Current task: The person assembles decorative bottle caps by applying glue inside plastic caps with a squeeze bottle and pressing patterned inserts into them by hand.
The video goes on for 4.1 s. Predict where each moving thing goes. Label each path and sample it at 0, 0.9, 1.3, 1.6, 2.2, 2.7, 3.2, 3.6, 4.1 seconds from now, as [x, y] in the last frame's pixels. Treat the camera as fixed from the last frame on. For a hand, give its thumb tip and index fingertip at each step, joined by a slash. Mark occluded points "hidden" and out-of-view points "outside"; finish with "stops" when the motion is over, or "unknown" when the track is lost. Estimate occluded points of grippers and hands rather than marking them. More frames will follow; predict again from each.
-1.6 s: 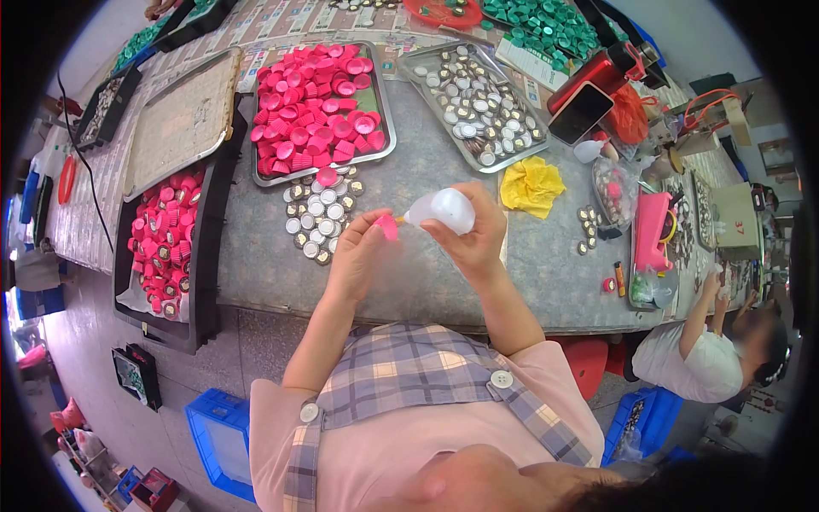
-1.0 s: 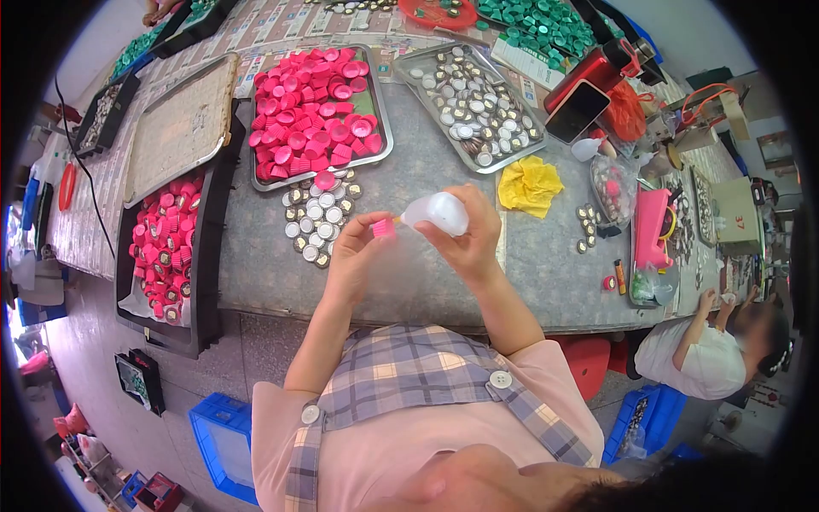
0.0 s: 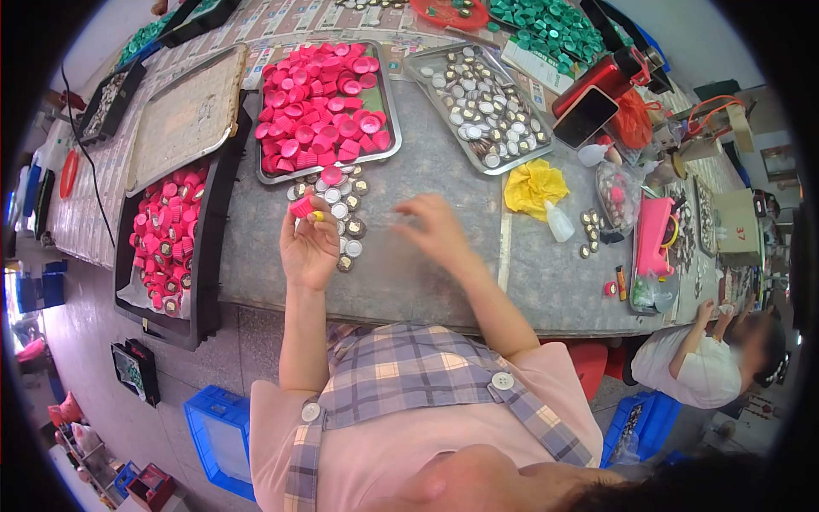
pink plastic cap: [302, 206] [376, 222] [392, 226] [397, 224] [395, 226] [389, 229] hidden hidden hidden
round patterned insert: hidden [414, 223] [401, 230] [399, 227] [398, 228] [390, 232] hidden hidden hidden
left hand: [292, 207]/[307, 187] [361, 221]/[370, 203] [375, 226]/[383, 208] [384, 228]/[391, 209] [392, 235]/[395, 214] [387, 233]/[388, 217] [412, 224]/[417, 210] [461, 209]/[469, 201] [469, 208]/[477, 202]
right hand: [396, 228]/[403, 209] [420, 233]/[427, 215] [408, 244]/[413, 221] [406, 242]/[413, 218] [409, 240]/[412, 217] [404, 231]/[401, 209] [418, 218]/[407, 213] [467, 206]/[459, 194] [480, 207]/[471, 196]

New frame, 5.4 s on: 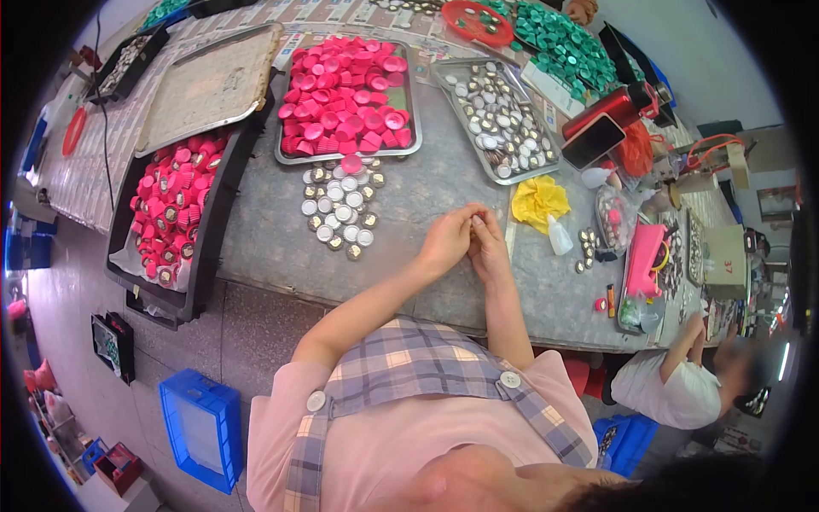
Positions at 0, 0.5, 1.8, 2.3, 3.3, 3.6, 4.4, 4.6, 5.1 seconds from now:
white glue squeeze bottle: [559, 236] [559, 236] [559, 236] [556, 236] [462, 212] [461, 214] [555, 242] stops
pink plastic cap: [351, 164] [351, 164] [399, 218] [402, 218] [399, 226] [400, 226] [350, 192] [352, 201] [344, 204]
left hand: [469, 216]/[481, 207] [464, 222]/[474, 207] [393, 213]/[402, 196] [393, 206]/[406, 196] [387, 209]/[407, 215] [390, 210]/[406, 212] [345, 190]/[363, 172] [347, 196]/[367, 179] [337, 200]/[357, 183]
right hand: [478, 214]/[471, 203] [469, 220]/[466, 206] [482, 217]/[477, 205] [547, 241]/[560, 245] [433, 221]/[460, 201] [429, 225]/[457, 204] [549, 240]/[560, 242] [531, 212]/[543, 207] [410, 177]/[420, 152]

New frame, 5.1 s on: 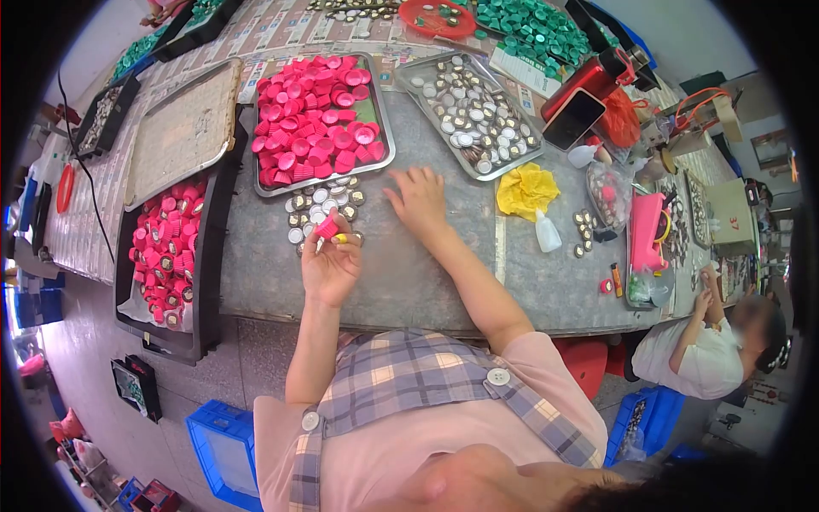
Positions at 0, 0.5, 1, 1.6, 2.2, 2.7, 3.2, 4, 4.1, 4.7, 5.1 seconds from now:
pink plastic cap: [328, 228] [328, 229] [338, 230] [382, 239] [389, 241] [391, 240] hidden hidden hidden hidden hidden
left hand: [316, 227]/[332, 207] [316, 228]/[332, 208] [325, 227]/[342, 208] [364, 234]/[378, 215] [372, 235]/[388, 227] [389, 246]/[392, 220] [390, 251]/[395, 228] [282, 216]/[290, 199] [317, 216]/[324, 201] [339, 221]/[346, 208] [335, 210]/[341, 197]
right hand: [387, 190]/[393, 164] [387, 200]/[396, 187] [398, 253]/[404, 233] [400, 259]/[404, 233] [401, 260]/[406, 236] [400, 256]/[402, 232] [399, 240]/[389, 229] [355, 154]/[363, 146] [361, 151]/[363, 145] [348, 162]/[349, 160] [356, 157]/[357, 155]

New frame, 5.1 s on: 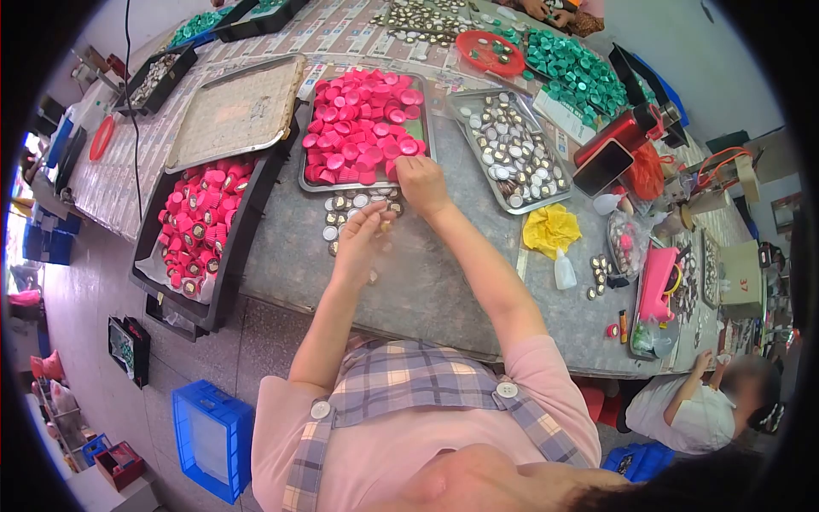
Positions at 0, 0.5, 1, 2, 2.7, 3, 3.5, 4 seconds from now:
white glue squeeze bottle: [564, 271] [564, 271] [561, 269] [497, 249] [466, 249] [475, 250] [565, 266] [566, 262]
pink plastic cap: hidden [420, 234] [417, 237] [407, 249] [416, 251] [409, 245] [377, 219] [347, 217]
left hand: [376, 214]/[383, 204] [410, 226]/[421, 218] [396, 228]/[413, 217] [385, 224]/[416, 239] [406, 239]/[422, 245] [409, 242]/[419, 238] [383, 232]/[385, 209] [333, 212]/[355, 199]
right hand: [401, 170]/[403, 169] [444, 232]/[443, 216] [554, 267]/[567, 265] [489, 254]/[508, 237] [445, 255]/[473, 237] [457, 253]/[484, 239] [565, 263]/[574, 264] [417, 255]/[418, 238]

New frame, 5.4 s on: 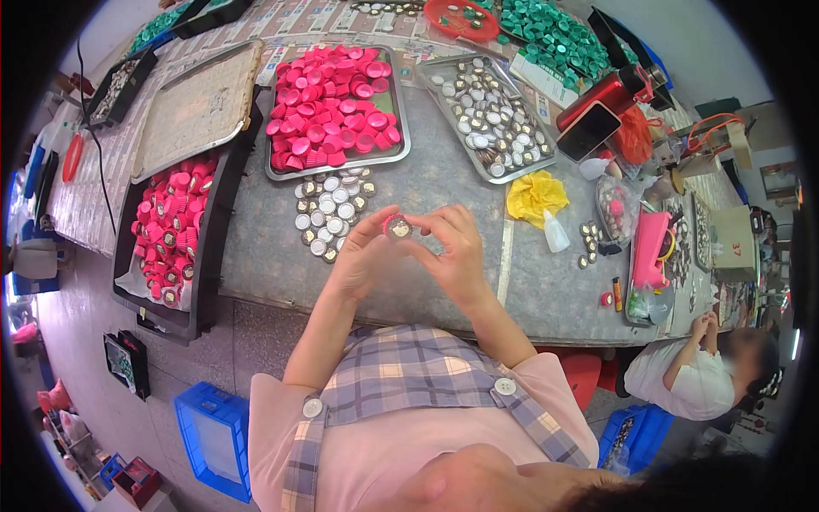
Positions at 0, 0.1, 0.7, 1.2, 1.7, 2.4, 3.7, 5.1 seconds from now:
white glue squeeze bottle: [555, 232] [555, 232] [555, 232] [555, 232] [555, 232] [555, 232] [554, 234] [433, 234]
pink plastic cap: [394, 227] [395, 226] [402, 230] [409, 233] [445, 227] hidden hidden hidden
pink plastic cap: hidden hidden hidden hidden hidden hidden [374, 214] [386, 239]
round patterned insert: [399, 229] [400, 229] [399, 234] [409, 236] [444, 230] hidden hidden hidden
left hand: [388, 234]/[394, 205] [389, 235]/[393, 206] [397, 234]/[407, 212] [406, 234]/[416, 221] [441, 227]/[452, 219] [184, 205]/[202, 180] [361, 216]/[374, 192] [369, 210]/[390, 243]
right hand: [405, 245]/[413, 220] [405, 245]/[414, 220] [401, 242]/[416, 212] [410, 247]/[405, 231] [443, 234]/[435, 221] [371, 197]/[370, 180] [549, 234]/[559, 239] [410, 245]/[439, 219]

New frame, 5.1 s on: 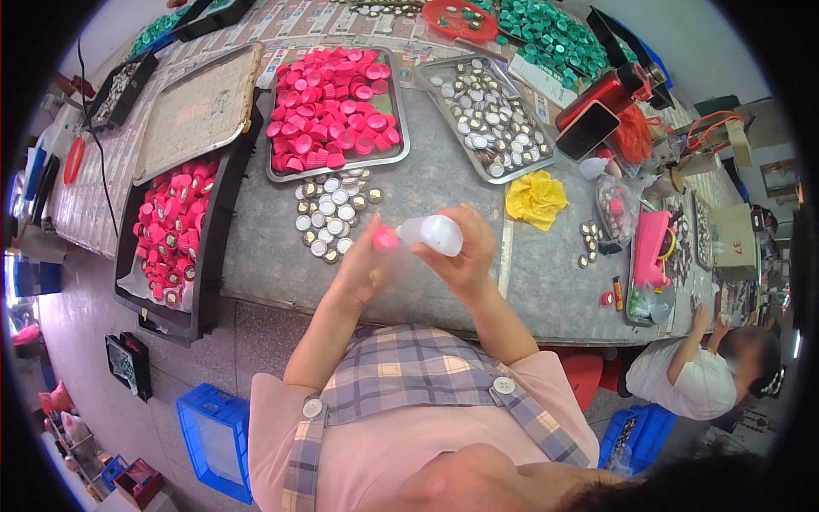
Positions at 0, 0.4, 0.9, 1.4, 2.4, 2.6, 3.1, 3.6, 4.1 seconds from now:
white glue squeeze bottle: [431, 233] [426, 235] [555, 224] [551, 230] stops
pink plastic cap: [385, 239] [385, 238] [345, 222] [318, 205] [373, 230] [385, 230] [388, 236] [391, 237] [396, 237]
round patterned insert: [375, 196] [375, 196] [375, 196] [375, 196] [398, 222] [396, 237] stops
left hand: [369, 211]/[390, 243] [368, 210]/[393, 232] [361, 222]/[347, 197] [305, 193]/[325, 190] [352, 224]/[372, 213] [367, 221]/[385, 213] [370, 221]/[396, 225] [373, 218]/[401, 223] [375, 217]/[402, 224]
right hand: [408, 244]/[438, 219] [404, 245]/[430, 221] [553, 225]/[561, 222] [448, 209]/[446, 195] [403, 237]/[411, 216] [401, 254]/[412, 229] stops

